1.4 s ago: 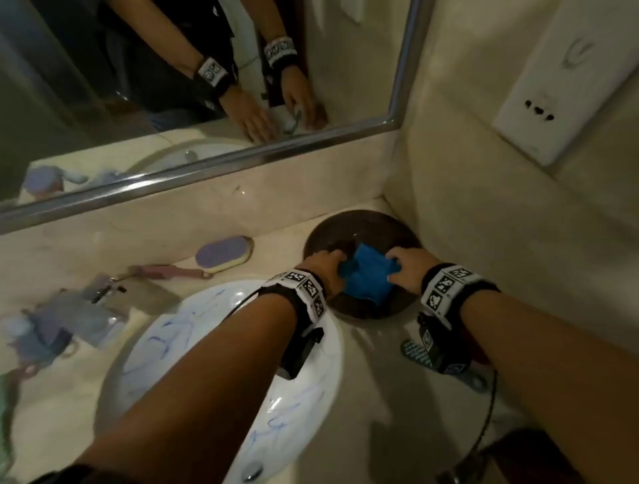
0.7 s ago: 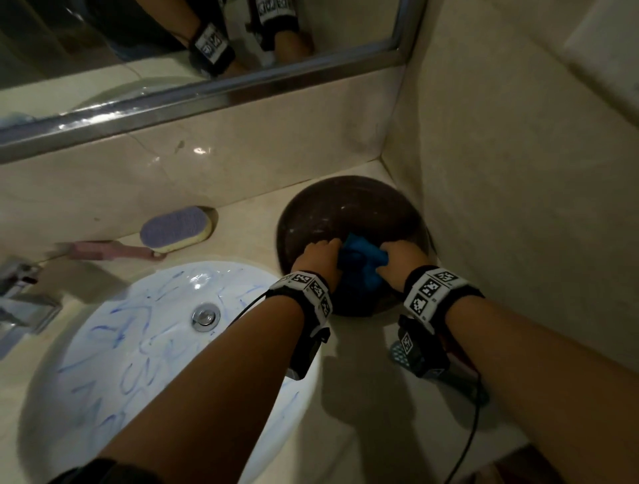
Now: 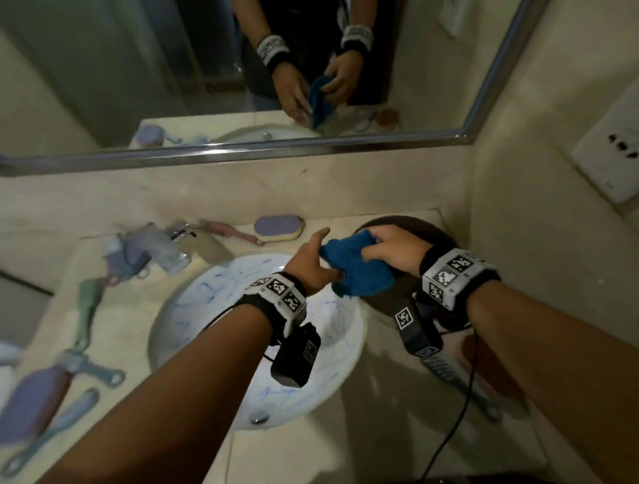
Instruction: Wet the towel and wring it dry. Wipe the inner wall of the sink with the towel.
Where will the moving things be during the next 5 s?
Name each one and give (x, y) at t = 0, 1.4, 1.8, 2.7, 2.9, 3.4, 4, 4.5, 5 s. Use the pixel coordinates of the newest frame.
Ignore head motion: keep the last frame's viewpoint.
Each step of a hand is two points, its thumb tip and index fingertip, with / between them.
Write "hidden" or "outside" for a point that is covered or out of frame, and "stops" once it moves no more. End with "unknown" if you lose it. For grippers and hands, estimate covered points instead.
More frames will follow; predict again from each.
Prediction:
blue towel: (356, 264) (138, 309) (150, 294) (148, 293) (143, 305) (197, 316) (183, 310) (179, 319) (179, 317)
left hand: (345, 275)/(328, 231) (114, 303)/(115, 308) (123, 298)/(122, 293) (138, 304)/(132, 290) (131, 315)/(128, 305) (150, 370)/(140, 308) (146, 363)/(143, 311) (141, 370)/(144, 309) (141, 371)/(143, 309)
right hand: (362, 257)/(353, 251) (156, 302)/(158, 306) (152, 288)/(144, 285) (144, 296)/(155, 279) (137, 310)/(130, 293) (199, 315)/(200, 303) (178, 316)/(189, 309) (183, 317)/(181, 313) (174, 322)/(176, 315)

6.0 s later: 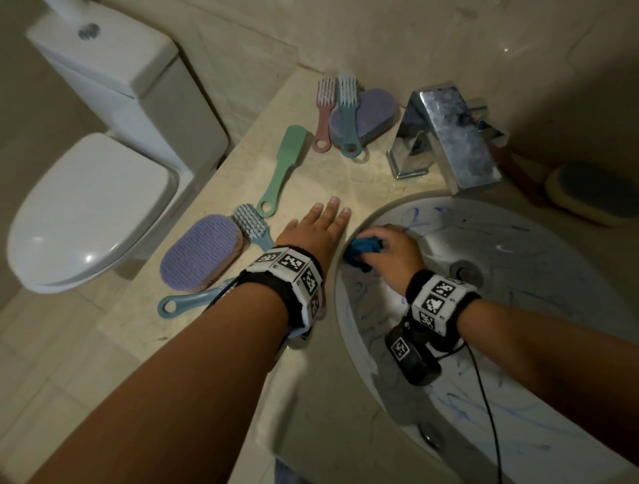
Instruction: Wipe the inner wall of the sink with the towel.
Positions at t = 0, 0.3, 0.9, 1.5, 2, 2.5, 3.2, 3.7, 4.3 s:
blue towel: (361, 250) (363, 252) (353, 281) (355, 320) (358, 325) (356, 308) (364, 330) (370, 352) (385, 368)
left hand: (313, 296)/(345, 206) (314, 285)/(346, 206) (316, 283)/(347, 205) (315, 289)/(345, 206) (326, 318)/(335, 238) (326, 348)/(335, 236) (324, 348)/(336, 234) (323, 346)/(336, 233) (323, 343)/(336, 232)
right hand: (365, 257)/(357, 239) (363, 259)/(359, 247) (342, 286)/(342, 269) (347, 333)/(344, 318) (357, 334)/(345, 314) (349, 316)/(348, 303) (358, 339)/(352, 324) (369, 364)/(360, 350) (386, 375)/(373, 363)

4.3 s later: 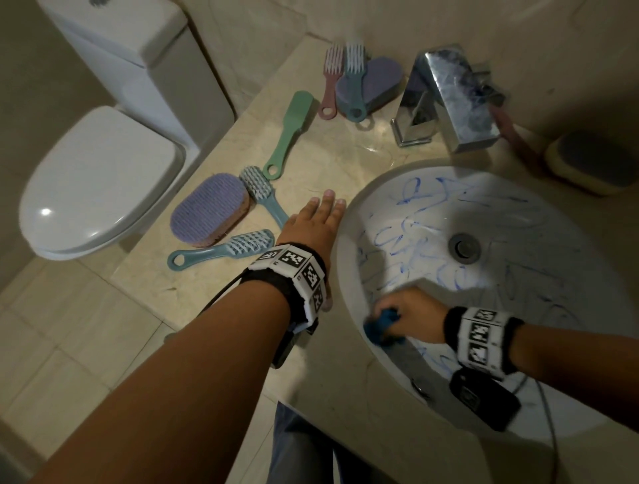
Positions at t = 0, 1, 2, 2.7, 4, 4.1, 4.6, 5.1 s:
blue towel: (381, 326) (362, 233) (426, 189) (460, 188) (366, 231) (364, 234) (370, 227) (365, 235)
left hand: (323, 299)/(339, 195) (339, 242)/(362, 168) (330, 248)/(367, 162) (326, 258)/(367, 161) stops
right hand: (382, 333)/(370, 322) (352, 233)/(355, 219) (420, 183)/(431, 180) (451, 180)/(465, 184) (366, 237)/(359, 222) (369, 235)/(364, 218) (376, 231)/(369, 223) (359, 241)/(361, 233)

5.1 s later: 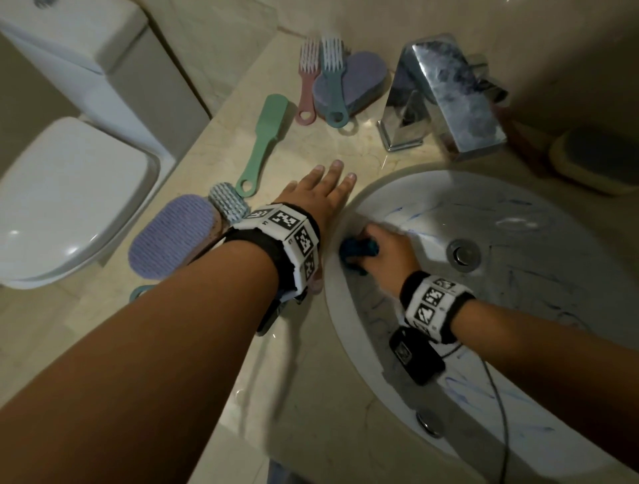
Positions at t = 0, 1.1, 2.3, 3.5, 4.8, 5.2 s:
blue towel: (356, 251) (370, 333) (410, 380) (436, 296) (412, 308) (398, 270)
left hand: (314, 286)/(350, 170) (320, 272)/(350, 170) (328, 285)/(334, 222) (386, 303)/(380, 297) (404, 315)/(396, 291) (327, 332)/(325, 226)
right hand: (350, 258)/(351, 249) (366, 341)/(357, 328) (418, 383)/(396, 366) (493, 285)/(487, 269) (413, 311)/(406, 282) (397, 270)/(402, 257)

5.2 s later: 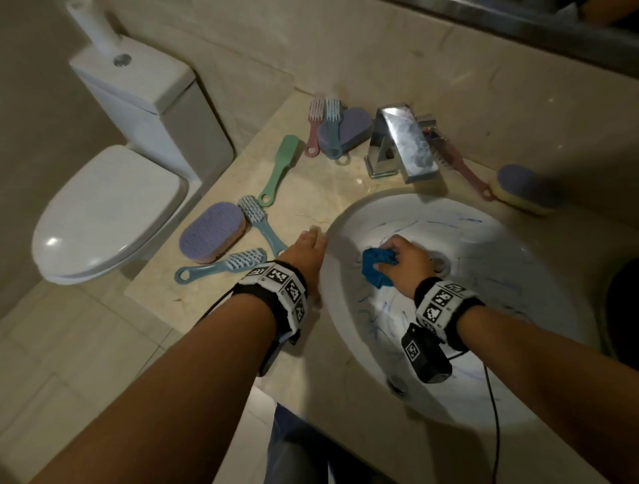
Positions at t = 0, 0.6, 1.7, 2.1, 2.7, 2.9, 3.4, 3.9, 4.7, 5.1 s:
blue towel: (377, 266) (358, 228) (338, 276) (348, 314) (341, 290) (366, 345) (382, 361) (340, 298) (376, 218) (391, 215)
left hand: (319, 306)/(322, 228) (315, 311)/(322, 220) (315, 312)/(322, 218) (315, 313)/(321, 219) (317, 311)/(321, 218) (315, 311)/(321, 217) (316, 312)/(321, 217) (316, 298)/(327, 214) (312, 261)/(349, 183) (313, 263)/(350, 182)
right hand: (377, 266)/(381, 256) (356, 226)/(360, 222) (342, 275)/(336, 269) (353, 315)/(337, 305) (340, 292)/(333, 281) (372, 349)/(353, 339) (383, 368)/(363, 354) (340, 303)/(332, 286) (371, 217)/(381, 213) (390, 216)/(397, 214)

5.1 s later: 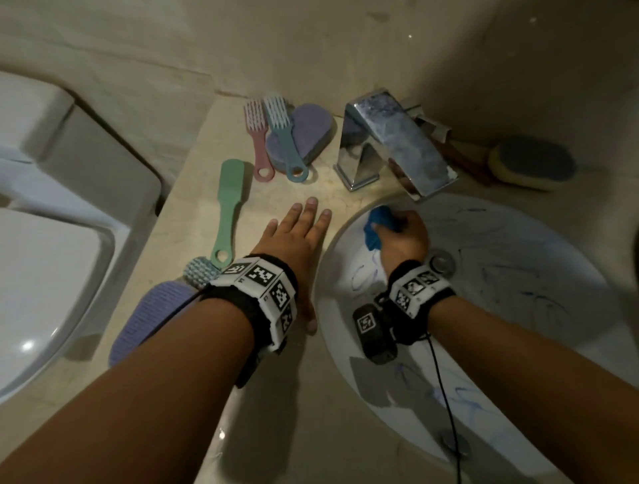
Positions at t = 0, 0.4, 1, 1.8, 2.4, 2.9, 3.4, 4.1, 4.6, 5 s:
blue towel: (379, 227) (405, 215) (449, 214) (344, 296) (351, 288) (418, 227) (380, 239) (359, 264) (354, 268) (347, 289)
right hand: (379, 228)/(386, 223) (407, 212)/(414, 210) (451, 210)/(465, 211) (347, 298)/(343, 289) (350, 285)/(351, 290) (419, 227)/(417, 230) (397, 235)/(395, 240) (365, 269)/(356, 260) (352, 271)/(350, 257) (344, 290)/(341, 274)

